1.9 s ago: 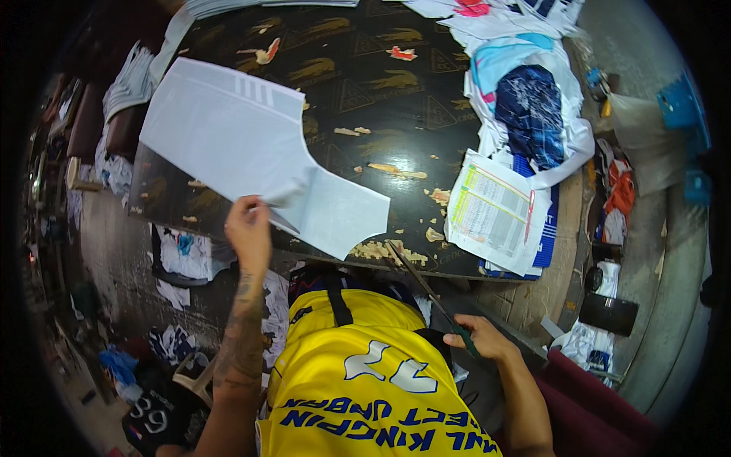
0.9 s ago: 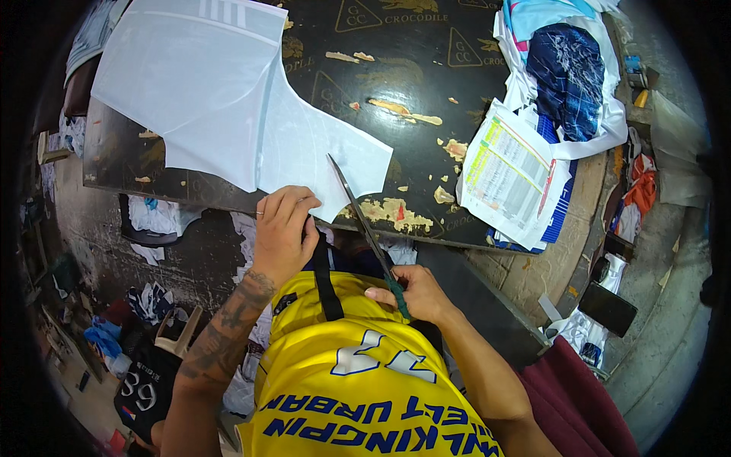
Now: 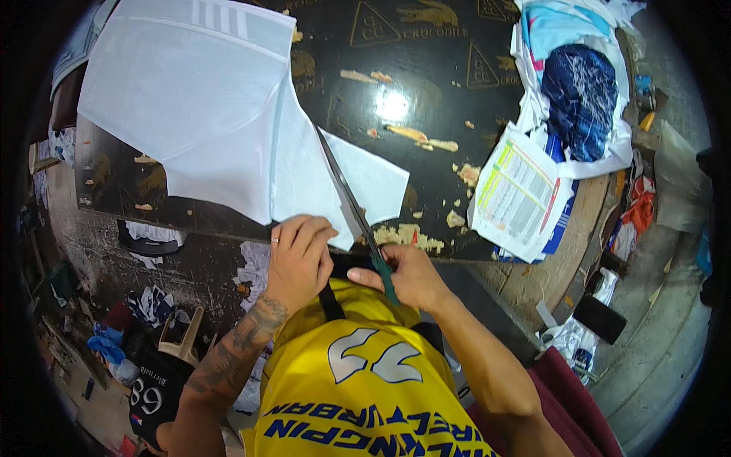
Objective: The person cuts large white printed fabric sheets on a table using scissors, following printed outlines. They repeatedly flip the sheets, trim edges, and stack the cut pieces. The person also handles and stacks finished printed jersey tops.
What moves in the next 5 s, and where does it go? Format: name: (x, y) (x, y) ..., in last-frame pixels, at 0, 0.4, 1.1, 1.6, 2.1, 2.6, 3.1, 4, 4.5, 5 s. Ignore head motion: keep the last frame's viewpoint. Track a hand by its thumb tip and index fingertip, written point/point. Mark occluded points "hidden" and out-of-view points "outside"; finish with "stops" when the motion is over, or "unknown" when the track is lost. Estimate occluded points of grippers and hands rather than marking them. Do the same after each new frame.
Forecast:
large green-handled scissors: (364, 228) (408, 217) (428, 190) (392, 219) (344, 185) (316, 182) (297, 157) (452, 221) (513, 196) (519, 208)
white striped jersey panel: (206, 105) (204, 108) (202, 112) (188, 98) (177, 86) (188, 86) (186, 80) (179, 69) (183, 89) (192, 81)
small angular white fabric piece: (379, 186) (379, 186) (379, 186) (379, 186) (379, 186) (379, 186) (379, 186) (379, 186) (379, 186) (363, 177)
thin white fabric trimming: hidden hidden hidden hidden hidden hidden (301, 77) (367, 53) hidden hidden
left hand: (322, 250)/(333, 232) (336, 236)/(345, 204) (358, 218)/(366, 183) (239, 153)/(233, 143) (300, 171)/(306, 155) (257, 167)/(268, 152) (251, 171)/(266, 159) (298, 80)/(305, 47) (365, 167)/(366, 149) (251, 162)/(232, 147)
right hand: (350, 276)/(383, 280) (411, 272)/(424, 268) (435, 235)/(456, 222) (407, 278)/(416, 259) (326, 232)/(356, 239) (290, 233)/(326, 250) (257, 199)/(292, 221) (427, 227)/(436, 243) (500, 226)/(512, 223) (350, 147)/(358, 133)

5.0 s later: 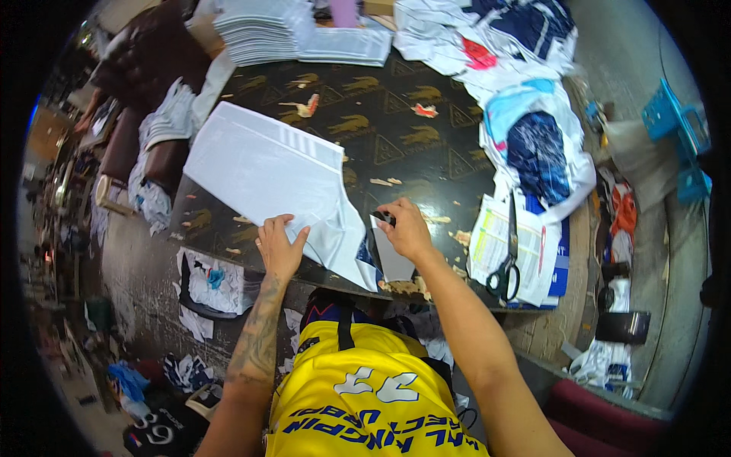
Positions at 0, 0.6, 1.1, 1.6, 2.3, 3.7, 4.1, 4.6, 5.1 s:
white striped jersey panel: (274, 183) (292, 189) (292, 189) (300, 185) (289, 193) outside (265, 16) stops
small angular white fabric piece: (391, 251) (373, 250) (272, 191) (268, 193) hidden hidden hidden hidden hidden
small crumpled white cloth: hidden hidden hidden hidden hidden (425, 46) (425, 46) (427, 48) (373, 145)
left hand: (317, 234)/(305, 224) (347, 246)/(350, 216) (256, 199)/(255, 201) (353, 276)/(350, 260) (243, 228)/(230, 221) outside (228, 89)/(225, 89) (327, 125)/(315, 103) (332, 125)/(319, 100)
right hand: (380, 229)/(385, 220) (361, 227)/(367, 219) (273, 157)/(278, 143) (406, 257)/(413, 248) (290, 146)/(301, 141) outside (387, 49)/(397, 49) (433, 60)/(444, 50) (385, 158)/(392, 142)

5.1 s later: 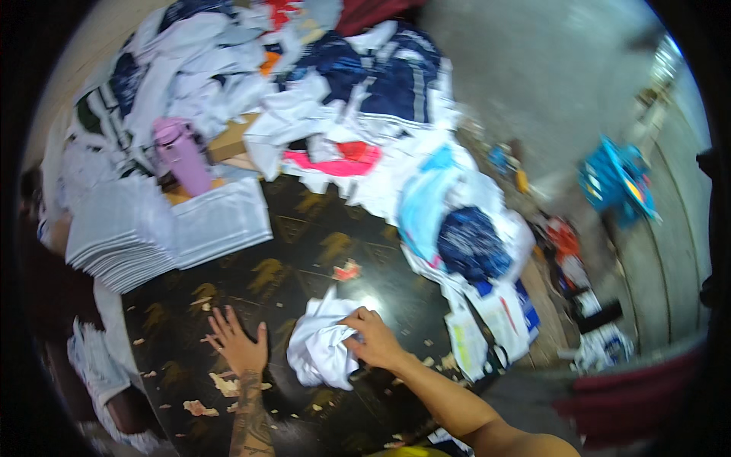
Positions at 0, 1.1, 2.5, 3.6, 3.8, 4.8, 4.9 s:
small crumpled white cloth: (323, 340) (501, 187) (499, 201) (499, 201) hidden hidden hidden
large white sheet with navy jersey print: (397, 82) (397, 82) (283, 397) (269, 401) (262, 376) outside outside
left hand: (262, 329)/(231, 309) (329, 348)/(308, 329) (203, 447)/(188, 444) (169, 427)/(149, 423) (220, 435)/(192, 427) unknown
right hand: (341, 344)/(336, 322) (483, 178)/(490, 163) (353, 416)/(341, 395) (289, 376)/(252, 346) (366, 425)/(348, 399) unknown

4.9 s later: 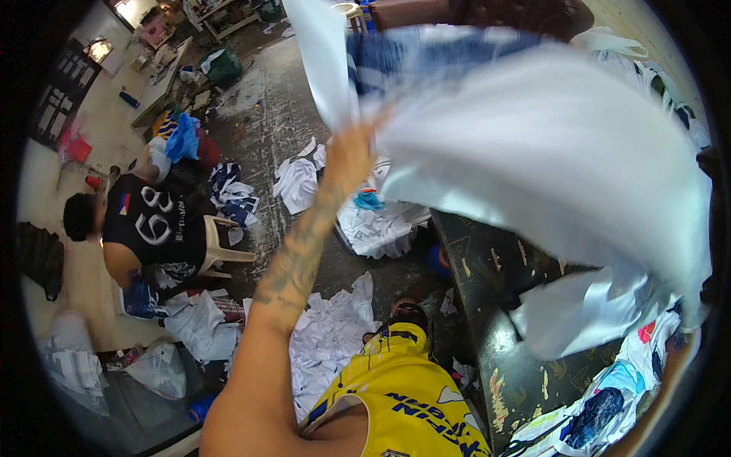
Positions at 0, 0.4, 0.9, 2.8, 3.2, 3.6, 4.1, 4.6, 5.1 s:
large white sheet with navy jersey print: (537, 160) (528, 226) (537, 267) (372, 226) (372, 226) (372, 226) (372, 226) (545, 234) (576, 283)
large plain white fabric offcut: (297, 181) (297, 181) (297, 181) (276, 129) (246, 218) (207, 330) (381, 216) (390, 223) (390, 223)
left hand: (377, 138)/(389, 109) (529, 293)/(549, 278) (297, 198)/(295, 198) unknown

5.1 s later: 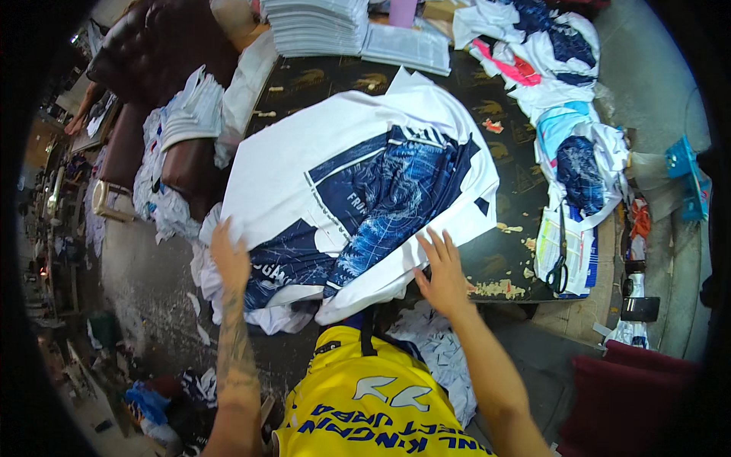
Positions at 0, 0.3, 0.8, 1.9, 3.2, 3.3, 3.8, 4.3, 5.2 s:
large green-handled scissors: (562, 257) (562, 257) (562, 257) (562, 257) (560, 258) (559, 255) (514, 342) (483, 294) (423, 224)
large white sheet with navy jersey print: (360, 200) (371, 196) (372, 153) (385, 178) (382, 178) (381, 180) (402, 186) (411, 203) (380, 192)
left hand: (242, 237)/(228, 220) (232, 228)/(214, 214) (281, 149)/(269, 120) (286, 245)/(258, 231) (386, 272)/(365, 245) (442, 310)/(449, 280) (439, 297)/(437, 294) (451, 305)/(452, 301) (454, 314)/(453, 306)
right hand: (421, 269)/(421, 248) (487, 327)/(490, 304) (431, 266)/(457, 241) (482, 257)/(488, 230) (548, 282)/(562, 270) (551, 280)/(561, 271) (518, 357)/(518, 346) (486, 332)/(494, 329) (431, 266)/(448, 271)

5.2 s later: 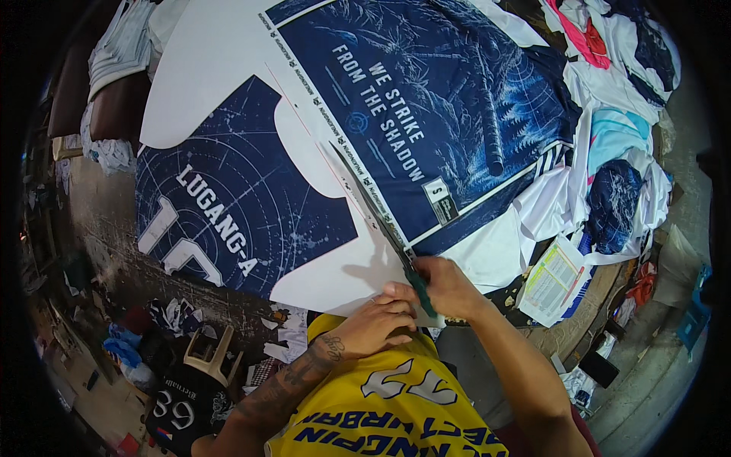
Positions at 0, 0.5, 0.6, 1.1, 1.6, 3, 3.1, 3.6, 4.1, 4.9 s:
large green-handled scissors: (392, 240) (354, 167) (355, 166) (345, 147) (306, 91) (556, 276) (561, 279) (568, 299) stops
large white sheet with navy jersey print: (343, 160) (321, 133) (318, 132) (307, 112) (268, 63) (323, 401) (323, 401) (323, 401) (179, 441) (343, 239)
navy and white jersey front section: hidden hidden hidden hidden hidden (469, 212) (419, 221) (478, 321) hidden hidden
left hand: (408, 341)/(410, 327) (411, 332)/(413, 328) (414, 330)/(415, 328) (348, 268)/(346, 275) (205, 73)/(172, 53) (276, 245)/(270, 228) (235, 229)/(214, 217) (426, 306)/(397, 277) (146, 314)/(127, 295) (202, 180)/(175, 162)
right hand: (391, 293)/(415, 286) (344, 229)/(382, 233) (339, 227)/(381, 232) (338, 203)/(369, 200) (283, 134)/(335, 160) (536, 292)/(548, 290) (537, 297)/(550, 295) (444, 319)/(467, 280) (375, 335)/(400, 279) (472, 313)/(497, 298)

